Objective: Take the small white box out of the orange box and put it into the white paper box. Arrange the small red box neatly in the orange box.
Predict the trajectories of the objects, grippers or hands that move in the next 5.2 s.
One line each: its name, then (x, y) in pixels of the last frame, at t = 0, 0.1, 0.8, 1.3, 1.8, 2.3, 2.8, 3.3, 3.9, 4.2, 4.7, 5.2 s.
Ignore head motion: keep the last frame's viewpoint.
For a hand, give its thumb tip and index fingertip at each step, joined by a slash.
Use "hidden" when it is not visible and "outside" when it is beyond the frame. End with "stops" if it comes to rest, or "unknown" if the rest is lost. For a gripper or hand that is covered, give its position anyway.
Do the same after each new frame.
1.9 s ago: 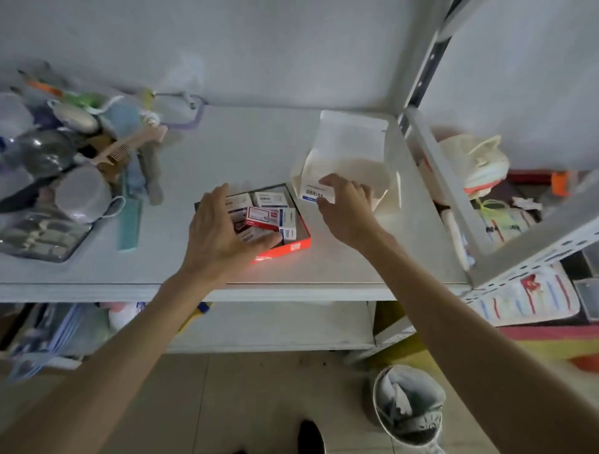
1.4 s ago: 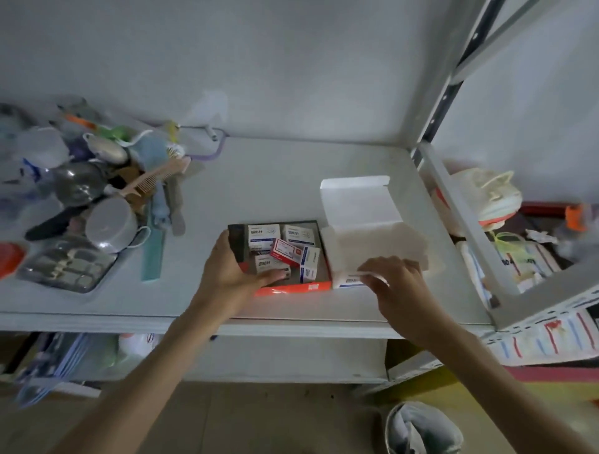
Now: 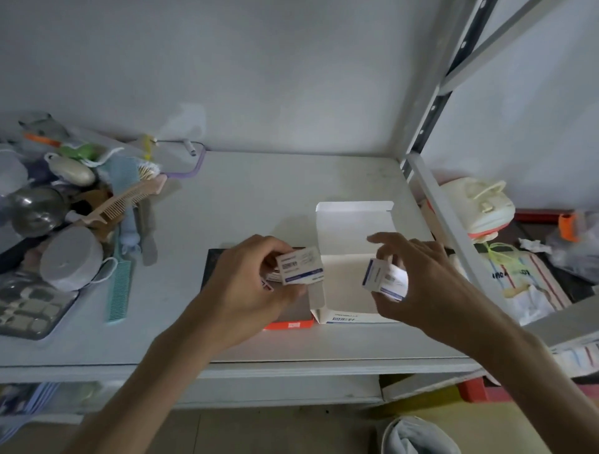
small white box: (300, 266) (323, 271) (348, 307) (342, 313) stops
small white box: (386, 279) (390, 277) (383, 306) (375, 314) stops
small white box: (249, 304) (249, 304) (249, 304) (248, 302) (247, 299) (220, 266) (364, 283) (349, 285) (333, 286) stops
small white box: (281, 266) (281, 266) (281, 266) (281, 266) (278, 268) (396, 269) (396, 286) (381, 288) (371, 287) (365, 287) stops
small red box: (268, 302) (268, 302) (268, 302) (268, 302) (268, 302) (268, 302) (268, 302) (268, 302) (268, 302) (264, 316) (263, 306) (262, 296)
small red box: hidden hidden (263, 274) (263, 274) (263, 274) (263, 274) (263, 274) (263, 274) (252, 278) (247, 274) (243, 278) (225, 301)
left hand: (303, 287)/(302, 257) (326, 289)/(325, 260) (372, 335)/(357, 289) (305, 252)/(310, 247) (259, 310)/(245, 275) (227, 298)/(215, 266) (364, 289)/(356, 271) (353, 279)/(343, 244) (244, 280)/(251, 261) (255, 281)/(257, 262) (245, 297)/(257, 254) (228, 322)/(233, 291)
right hand: (371, 295)/(365, 236) (380, 295)/(374, 250) (381, 310)/(358, 293) (352, 244)/(328, 247) (281, 277)/(282, 256) (397, 291)/(386, 255) (389, 304)/(380, 277) (390, 288)/(375, 277) (313, 277)/(295, 267) (282, 305)/(267, 297) (256, 302)/(261, 282) (259, 304)/(262, 274)

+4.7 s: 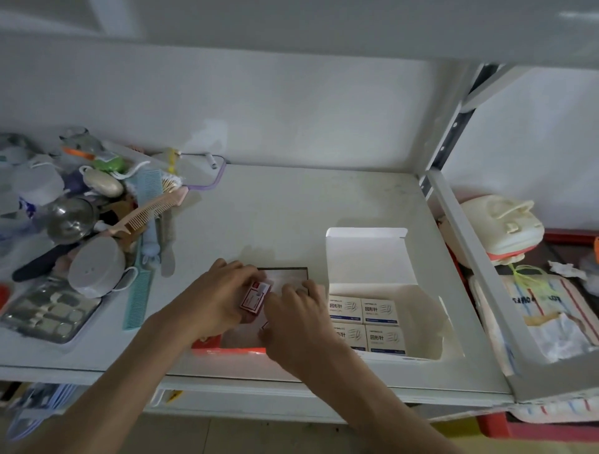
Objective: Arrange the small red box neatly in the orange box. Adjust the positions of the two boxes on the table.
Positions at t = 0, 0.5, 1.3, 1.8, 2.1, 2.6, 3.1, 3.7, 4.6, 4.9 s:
orange and black box: (253, 312) (253, 312) (253, 312) (253, 312) (253, 312) (253, 312) (253, 312) (270, 303) (268, 290) (270, 290)
white paper box with lid: (376, 304) (376, 304) (376, 304) (376, 304) (376, 304) (376, 304) (376, 304) (369, 297) (369, 282) (368, 279)
small red box: (273, 325) (272, 315) (252, 329) (254, 332) (253, 332) (251, 340) (270, 305) stops
small red box: (255, 296) (236, 319) (230, 330) (232, 331) (227, 336) (225, 344) (249, 305) stops
left hand: (256, 312)/(270, 270) (238, 337)/(245, 306) (247, 358)/(248, 317) (243, 344)/(248, 319) (249, 359)/(257, 314) (229, 371)/(252, 319) (238, 357)/(197, 269) (279, 345)/(241, 290) (272, 328)/(244, 282) (275, 326)/(249, 284)
right hand: (267, 320)/(272, 299) (270, 321)/(274, 291) (251, 343)/(253, 328) (261, 340)/(245, 326) (260, 338)/(246, 327) (263, 336)/(245, 332) (444, 306)/(486, 289) (415, 327)/(412, 316) (410, 321)/(405, 304) (407, 318)/(398, 297)

